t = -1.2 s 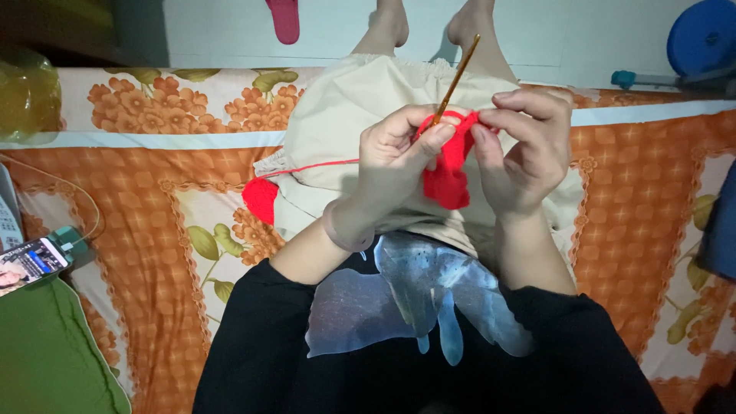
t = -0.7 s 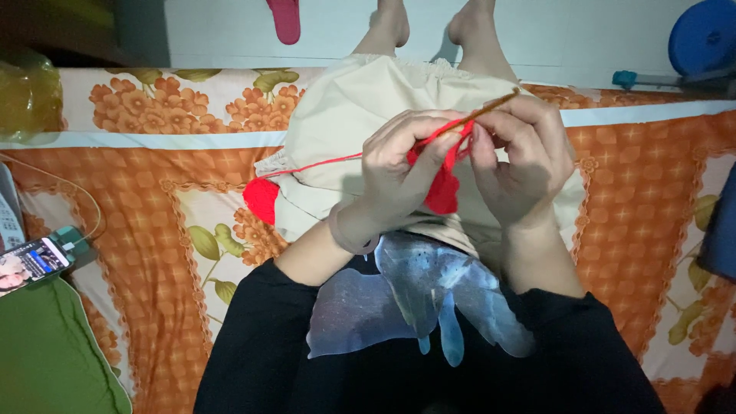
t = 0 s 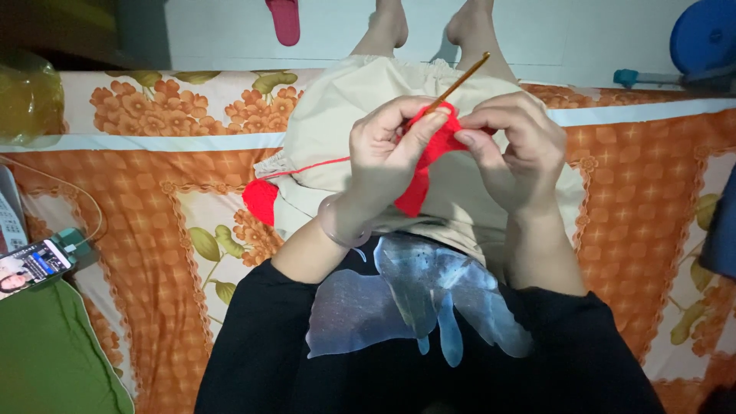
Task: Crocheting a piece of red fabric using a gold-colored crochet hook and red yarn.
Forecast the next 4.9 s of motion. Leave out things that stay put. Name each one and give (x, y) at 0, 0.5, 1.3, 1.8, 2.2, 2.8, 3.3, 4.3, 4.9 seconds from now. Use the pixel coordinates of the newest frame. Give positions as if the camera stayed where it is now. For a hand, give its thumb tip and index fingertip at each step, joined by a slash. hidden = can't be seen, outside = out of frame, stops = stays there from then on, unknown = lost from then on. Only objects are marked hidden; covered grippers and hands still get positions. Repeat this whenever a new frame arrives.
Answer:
red crocheted fabric piece: (428, 152) (430, 144) (427, 144) (437, 151) (438, 155) (437, 157) (423, 150) (422, 157) (414, 142)
gold crochet hook: (451, 91) (404, 69) (391, 71) (412, 92) (415, 100) (413, 101) (389, 72) (401, 73) (392, 51)
left hand: (443, 114)/(441, 109) (421, 88)/(425, 96) (413, 92)/(418, 88) (422, 119)/(428, 122) (413, 126)/(420, 134) (413, 122)/(420, 133) (397, 96)/(410, 105) (396, 85)/(416, 99) (401, 71)/(419, 86)
right hand: (455, 124)/(461, 119) (465, 121)/(472, 109) (496, 113)/(497, 116) (518, 119)/(515, 116) (523, 122)/(519, 119) (522, 125)/(515, 125) (519, 117)/(506, 109) (493, 147)/(476, 120) (494, 119)/(494, 95)

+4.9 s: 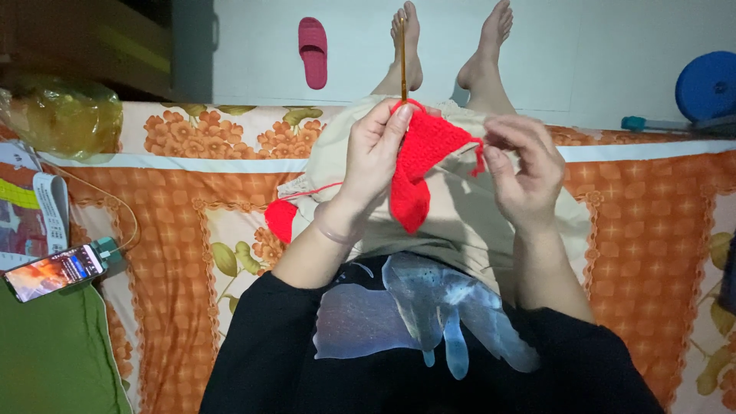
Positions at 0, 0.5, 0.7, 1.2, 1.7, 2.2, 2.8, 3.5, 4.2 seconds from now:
red crocheted fabric piece: (421, 159) (430, 161) (432, 164) (429, 175) (464, 260) (465, 242) (465, 239) (460, 233) (456, 233)
gold crochet hook: (404, 83) (417, 87) (423, 97) (428, 113) (507, 235) (489, 209) (496, 212) (497, 200) (495, 206)
left hand: (411, 99)/(425, 111) (425, 104)/(440, 114) (430, 111)/(445, 121) (427, 136)/(441, 142) (487, 236)/(489, 228) (476, 221)/(464, 192) (426, 236)/(424, 200) (413, 208)/(426, 217) (456, 241)/(460, 183)
right hand: (491, 142)/(491, 122) (452, 182)/(467, 140) (450, 183)/(458, 150) (444, 180)/(453, 148) (500, 238)/(508, 229) (489, 206)/(485, 203) (500, 209)/(496, 205) (516, 198)/(505, 196) (512, 206)/(489, 198)

